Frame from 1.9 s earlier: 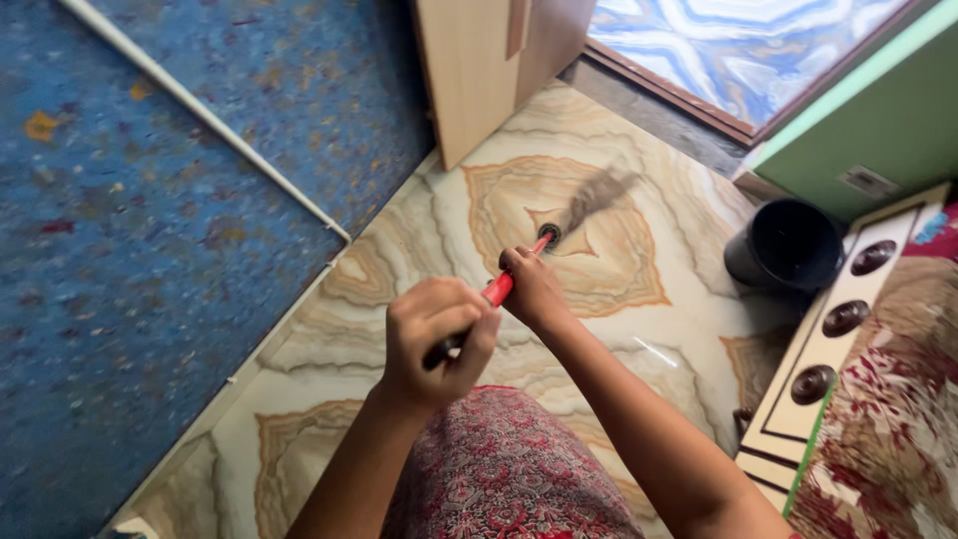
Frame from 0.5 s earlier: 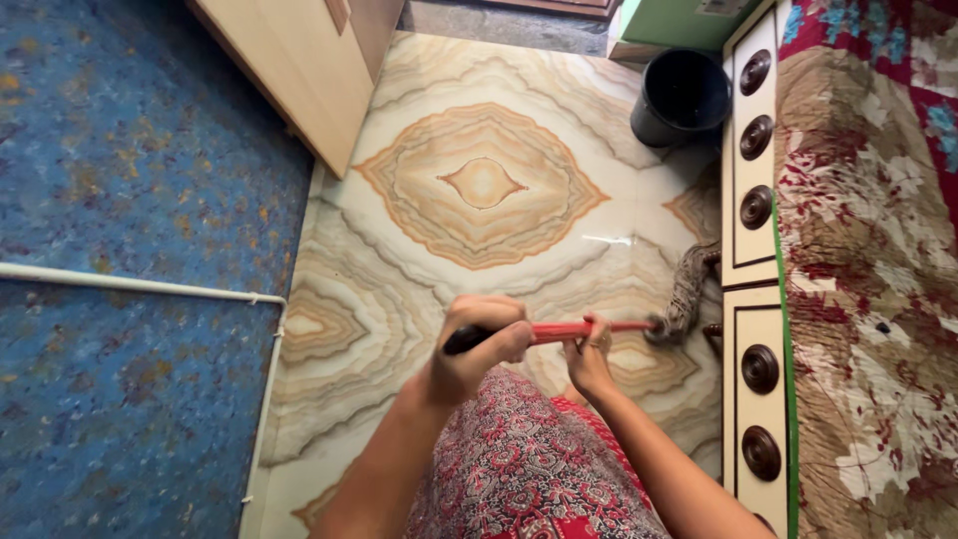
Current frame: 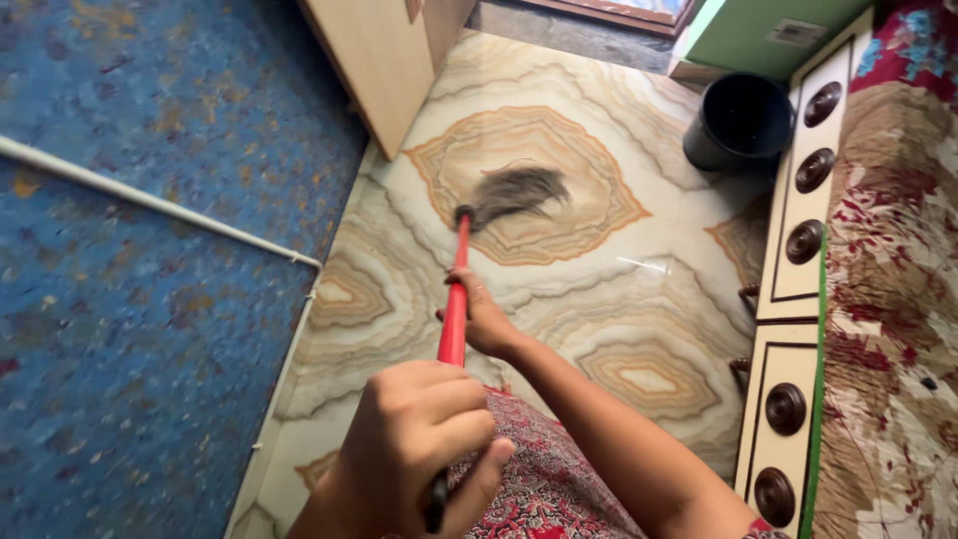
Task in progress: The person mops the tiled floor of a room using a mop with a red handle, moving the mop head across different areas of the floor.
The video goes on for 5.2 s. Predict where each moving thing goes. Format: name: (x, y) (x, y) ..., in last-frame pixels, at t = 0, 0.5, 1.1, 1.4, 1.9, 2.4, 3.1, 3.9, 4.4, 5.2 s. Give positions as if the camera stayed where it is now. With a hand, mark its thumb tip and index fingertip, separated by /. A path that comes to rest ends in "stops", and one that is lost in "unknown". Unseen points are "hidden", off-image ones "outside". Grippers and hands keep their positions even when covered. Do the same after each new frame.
string mop with red handle: (458, 292) (520, 402) outside outside outside outside outside outside outside (392, 537)
left hand: (502, 455)/(463, 450) outside outside outside outside outside outside outside outside outside
right hand: (438, 313)/(449, 278) (505, 399)/(498, 393) outside outside (446, 481)/(443, 462) outside outside/(557, 534) (515, 494)/(526, 488) outside/(300, 530) (378, 509)/(385, 482)

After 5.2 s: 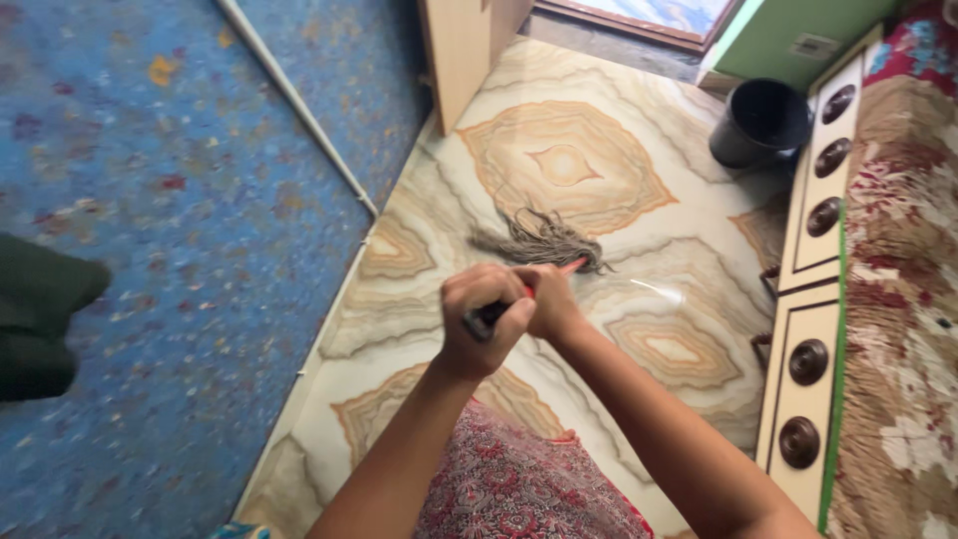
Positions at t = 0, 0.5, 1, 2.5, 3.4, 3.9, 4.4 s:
string mop with red handle: (536, 283) (747, 286) (862, 351) (719, 170) (691, 322) (695, 269) (659, 125)
left hand: (526, 300)/(511, 309) (748, 312)/(747, 305) outside/(944, 375) (741, 119)/(737, 112) (738, 217)/(736, 219) (736, 121)/(727, 132) (694, 94)/(678, 93)
right hand: (498, 305)/(501, 289) (674, 290)/(682, 288) (771, 351)/(763, 347) (657, 215)/(697, 195) (640, 363)/(646, 365) (649, 339)/(667, 318) (619, 178)/(628, 161)

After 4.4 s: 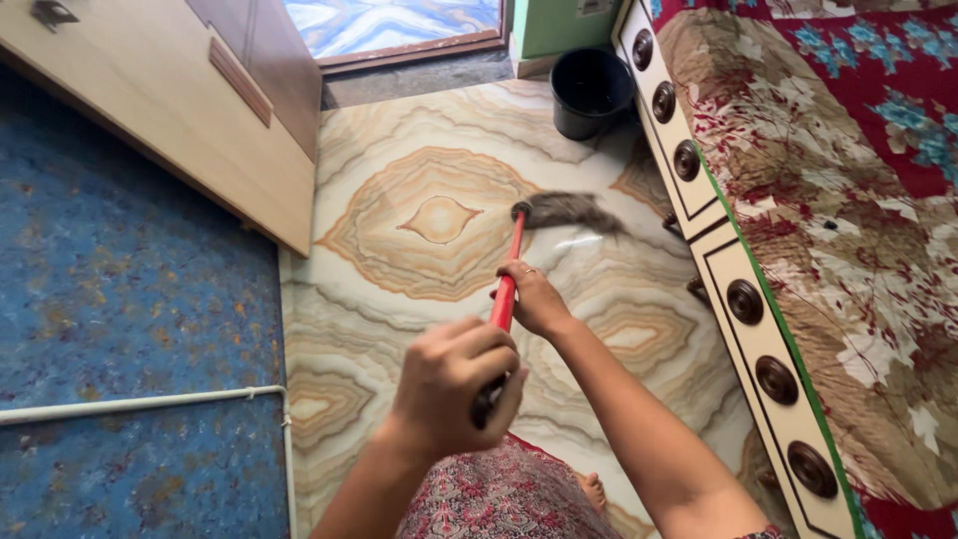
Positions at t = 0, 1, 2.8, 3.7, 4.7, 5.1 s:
string mop with red handle: (507, 284) (597, 425) (463, 355) (549, 125) (458, 107) (465, 134)
left hand: (522, 368)/(506, 378) (567, 376)/(550, 381) unknown
right hand: (501, 295)/(500, 273) (574, 430)/(578, 424) (493, 371)/(485, 365) (555, 186)/(540, 168) (441, 174)/(446, 166) (436, 232)/(433, 214)

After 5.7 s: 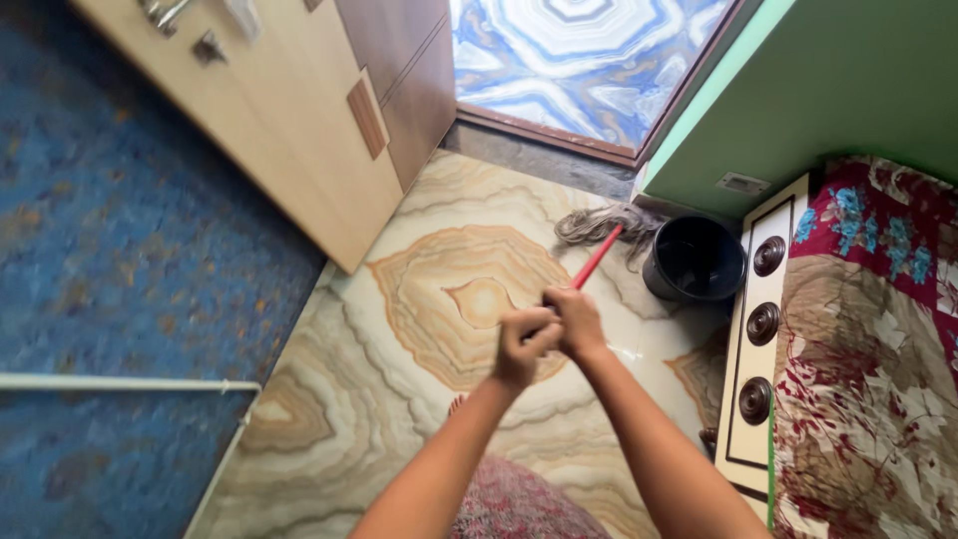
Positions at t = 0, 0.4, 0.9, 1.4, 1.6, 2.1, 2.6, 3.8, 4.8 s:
string mop with red handle: (579, 280) (602, 202) (581, 175) (573, 144) (568, 155) (608, 161) outside (675, 81) (542, 77)
left hand: (554, 326)/(554, 336) (594, 222)/(574, 241) (544, 158)/(534, 181) (577, 111)/(550, 127) (573, 122)/(543, 132) (620, 152)/(599, 152) outside (725, 15)/(697, 22) outside
right hand: (537, 318)/(546, 309) (561, 239)/(571, 238) (538, 209)/(551, 215) (541, 192)/(547, 208) (540, 219)/(547, 227) (578, 199)/(588, 206) (729, 59)/(741, 68) (639, 142)/(639, 136) (509, 167)/(513, 160)

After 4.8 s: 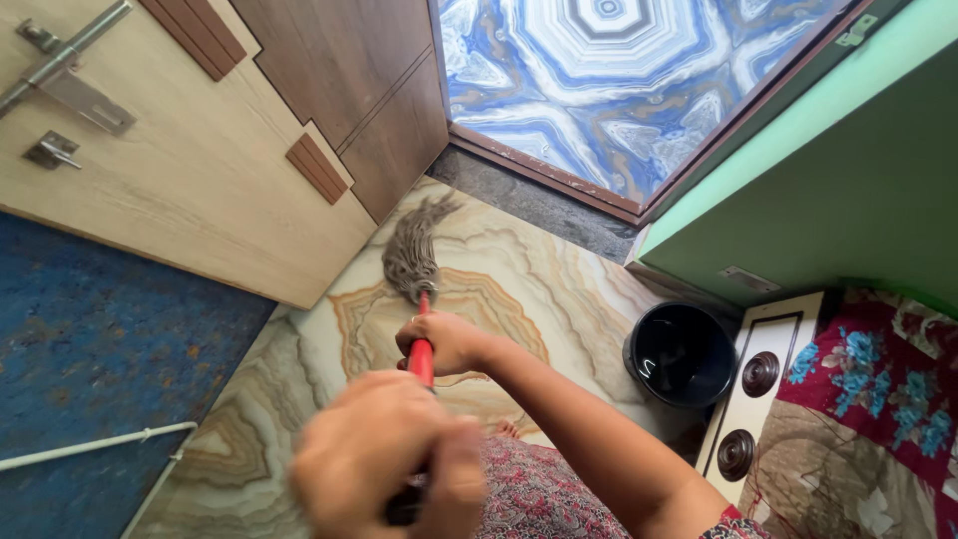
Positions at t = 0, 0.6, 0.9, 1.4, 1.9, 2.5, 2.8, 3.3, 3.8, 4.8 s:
string mop with red handle: (422, 344) (516, 311) (571, 295) (662, 262) (648, 262) (495, 259) (475, 285) (547, 318) (483, 317) (394, 441)
left hand: (473, 419)/(453, 441) (197, 288)/(275, 362) (129, 211)/(210, 273) (569, 206)/(573, 231) (645, 268)/(630, 272) (525, 276)/(514, 284) (443, 252)/(448, 287) (502, 280)/(493, 311) (440, 407)/(408, 408) outside
right hand: (410, 370)/(420, 355) (496, 322)/(508, 315) (534, 301)/(552, 292) (635, 263)/(644, 262) (621, 275)/(618, 265) (467, 274)/(472, 265) (455, 304)/(459, 295) (533, 338)/(539, 320) (484, 321)/(503, 293) (413, 408)/(433, 405)

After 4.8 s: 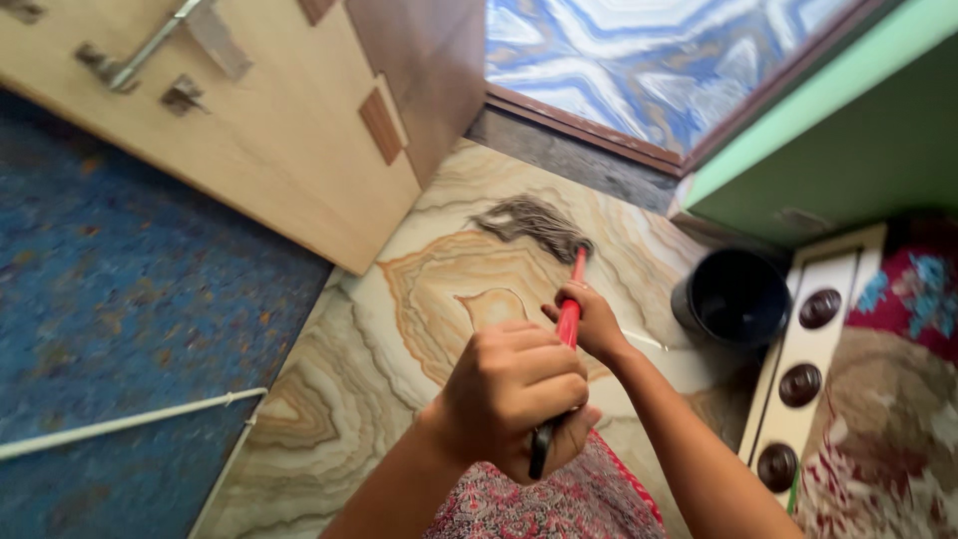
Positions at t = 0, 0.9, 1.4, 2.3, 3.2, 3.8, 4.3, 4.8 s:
string mop with red handle: (570, 310) (414, 356) (388, 412) outside (633, 470) outside outside outside
left hand: (585, 414)/(562, 405) outside outside outside outside outside outside outside
right hand: (543, 310)/(561, 308) (414, 335)/(431, 339) (415, 386)/(429, 381) (700, 508)/(711, 504) (615, 419)/(619, 402) (606, 459)/(623, 464) (530, 525)/outside (306, 530)/(297, 538)

